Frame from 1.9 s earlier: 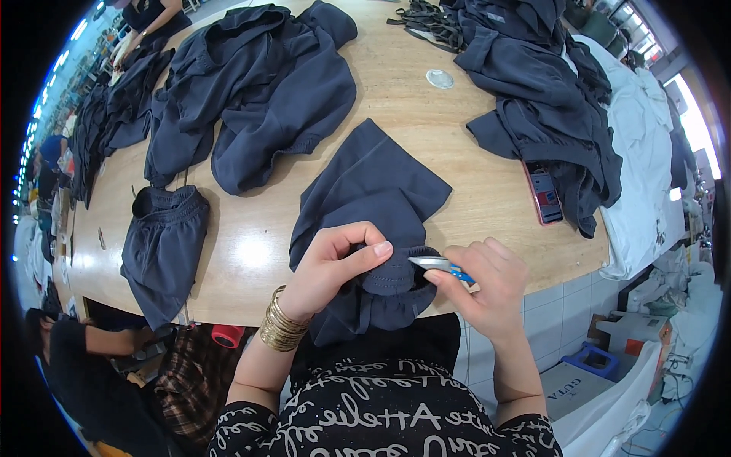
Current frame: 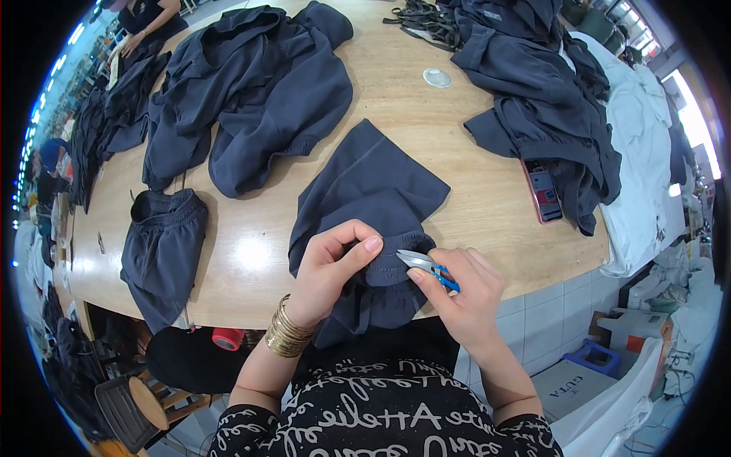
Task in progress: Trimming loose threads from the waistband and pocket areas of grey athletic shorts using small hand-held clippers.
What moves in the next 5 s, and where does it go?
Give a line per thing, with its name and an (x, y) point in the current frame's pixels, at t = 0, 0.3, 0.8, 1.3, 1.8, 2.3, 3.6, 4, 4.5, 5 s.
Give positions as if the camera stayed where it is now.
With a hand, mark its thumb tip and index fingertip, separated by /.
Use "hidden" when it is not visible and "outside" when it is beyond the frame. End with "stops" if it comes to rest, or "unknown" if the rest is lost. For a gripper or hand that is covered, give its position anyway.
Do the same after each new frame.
blue-handled thread clippers: (431, 267) (436, 263) (435, 271) (456, 274) (457, 266) (463, 266) (436, 277) (435, 280) (432, 278) (459, 275)
left hand: (376, 241)/(383, 249) (377, 243)/(383, 251) (385, 252)/(388, 257) (383, 250)/(385, 257) (381, 252)/(386, 259) (388, 252)/(391, 259) (379, 238)/(378, 255) (379, 238)/(378, 256) (376, 237)/(383, 252) (378, 232)/(383, 246)
right hand: (412, 272)/(431, 261) (412, 268)/(432, 258) (407, 274)/(420, 252) (426, 285)/(432, 266) (421, 270)/(431, 250) (425, 270)/(438, 247) (419, 288)/(443, 270) (420, 291)/(444, 273) (418, 288)/(441, 272) (409, 285)/(427, 256)

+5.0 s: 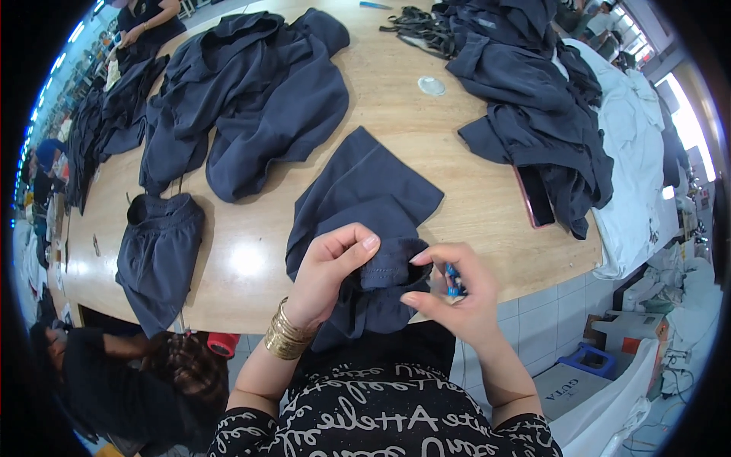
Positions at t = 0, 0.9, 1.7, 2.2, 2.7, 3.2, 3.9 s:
grey athletic shorts: (363, 228) (363, 227) (357, 236) (359, 237) (355, 228) (358, 243) (334, 244)
blue-handled thread clippers: (451, 280) (448, 266) (427, 272) (437, 269) (426, 260) (458, 226) (517, 145)
left hand: (373, 239)/(378, 253) (374, 252)/(367, 242) (377, 260)/(364, 252) (381, 264)/(369, 255) (380, 275)/(378, 262) (298, 238)/(316, 226) (248, 220)/(265, 201)
right hand: (403, 291)/(420, 263) (421, 282)/(438, 257) (409, 283)/(430, 260) (405, 262)/(415, 251) (392, 262)/(408, 243) (424, 235)/(436, 217) (490, 156)/(483, 149)

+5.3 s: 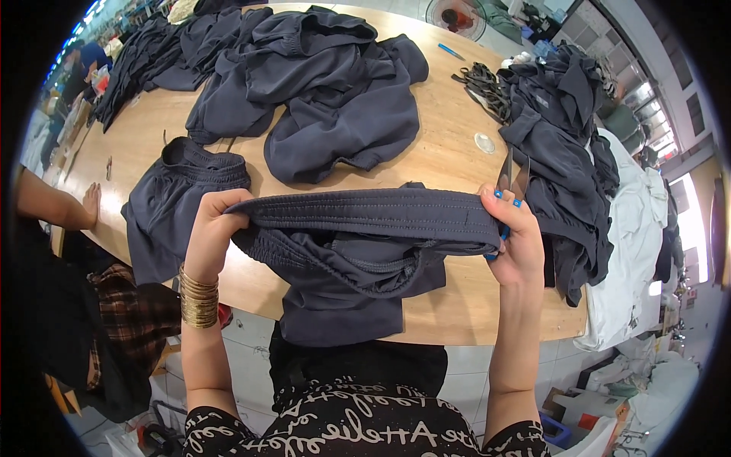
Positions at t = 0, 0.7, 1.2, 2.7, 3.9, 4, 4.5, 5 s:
grey athletic shorts: (354, 257) (348, 280) (390, 243) (384, 246) (406, 231) (405, 227) (413, 239) (344, 239)
blue-handled thread clippers: (511, 189) (413, 222) (536, 192) (484, 217) (486, 229) stops
left hand: (243, 221)/(258, 215) (311, 236)/(329, 218) (276, 229)/(297, 221) (341, 237)/(357, 180) (320, 247)/(309, 207) (352, 274)/(333, 211) (304, 261)/(311, 241) (313, 247)/(320, 233)
right hand: (485, 191)/(483, 200) (375, 245)/(378, 221) (522, 181)/(521, 192) (479, 217)/(486, 204) (445, 210)/(446, 182) (410, 225)/(410, 194) (491, 218)/(471, 183) (405, 254)/(396, 247)

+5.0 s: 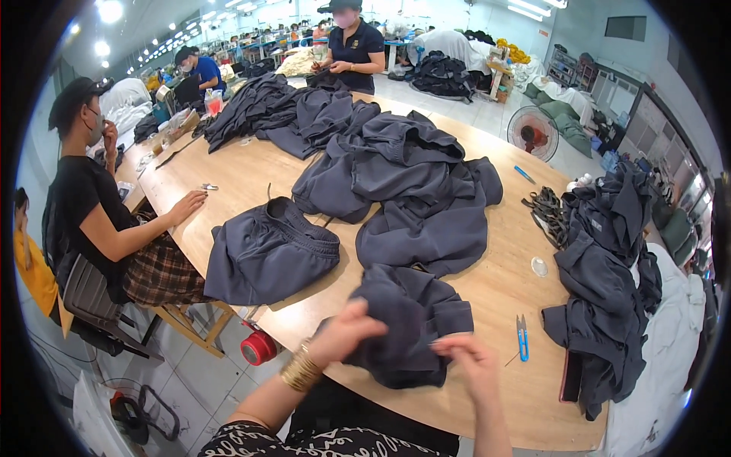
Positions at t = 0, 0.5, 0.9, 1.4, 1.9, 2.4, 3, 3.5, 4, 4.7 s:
grey athletic shorts: (409, 326) (405, 349) (419, 353) (412, 334) (425, 357) (505, 305) (497, 295) (460, 225) (418, 302) (428, 298)
left hand: (384, 325)/(391, 316) (431, 421)/(440, 416) (428, 404)/(423, 400) (390, 275)/(407, 270) (411, 312)/(429, 302) (378, 243)/(395, 244) (348, 194)/(363, 203) (308, 168)/(343, 141) (336, 345)/(345, 319) (385, 359)/(397, 340)
right hand: (452, 350)/(446, 343) (440, 367)/(442, 350) (449, 381)/(454, 363) (459, 327)/(486, 287) (465, 295)/(471, 279) (639, 233)/(632, 218) (651, 243)/(643, 229) (634, 243)/(634, 214) (490, 369)/(487, 364) (441, 384)/(443, 369)

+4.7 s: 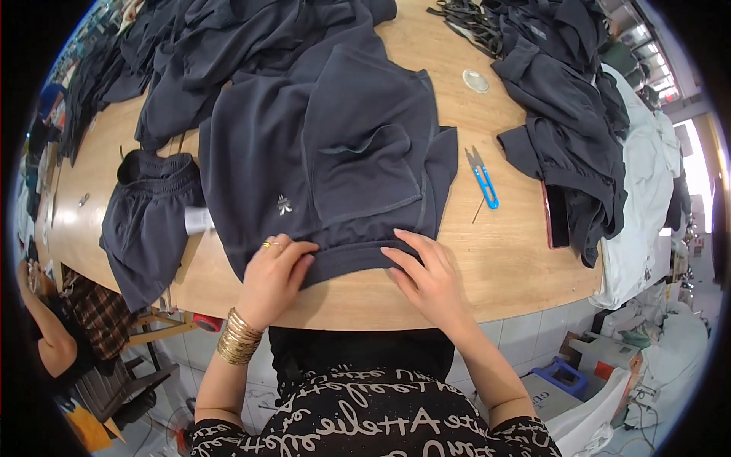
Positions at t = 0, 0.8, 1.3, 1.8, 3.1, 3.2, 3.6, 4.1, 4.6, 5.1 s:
grey athletic shorts: (329, 171) (335, 178) (348, 191) (348, 218) (356, 221) (356, 219) (346, 226) (343, 225) (342, 242) (339, 242)
left hand: (313, 272)/(314, 243) (355, 281)/(352, 257) (364, 307)/(361, 292) (425, 205)/(435, 181) (229, 146)/(230, 123) (230, 151)/(233, 130) (199, 185)/(201, 167) (258, 125)/(253, 115) (287, 280)/(281, 269) (296, 286)/(290, 254)
right hand: (395, 274)/(388, 258) (384, 305)/(378, 295) (453, 134)/(457, 125) (426, 171)/(432, 167) (495, 267)/(486, 257) (527, 293)/(523, 290) unknown

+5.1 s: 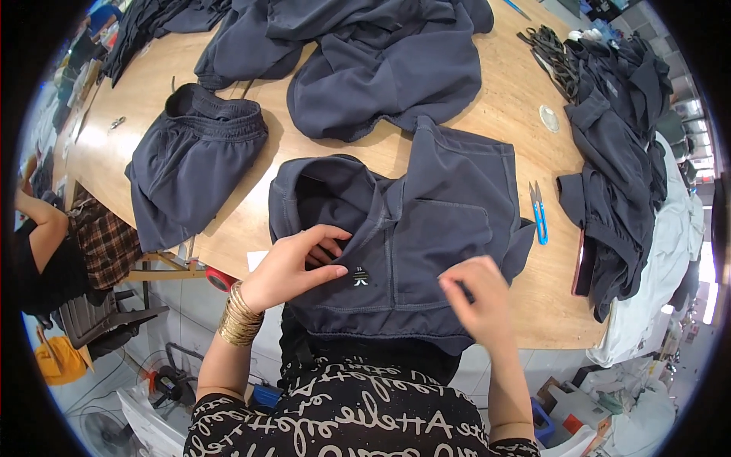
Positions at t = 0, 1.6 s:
grey athletic shorts: (397, 240) (418, 292)
left hand: (341, 273)/(343, 238) (499, 369)/(501, 355)
right hand: (435, 290)/(442, 278) (437, 227)/(443, 199)

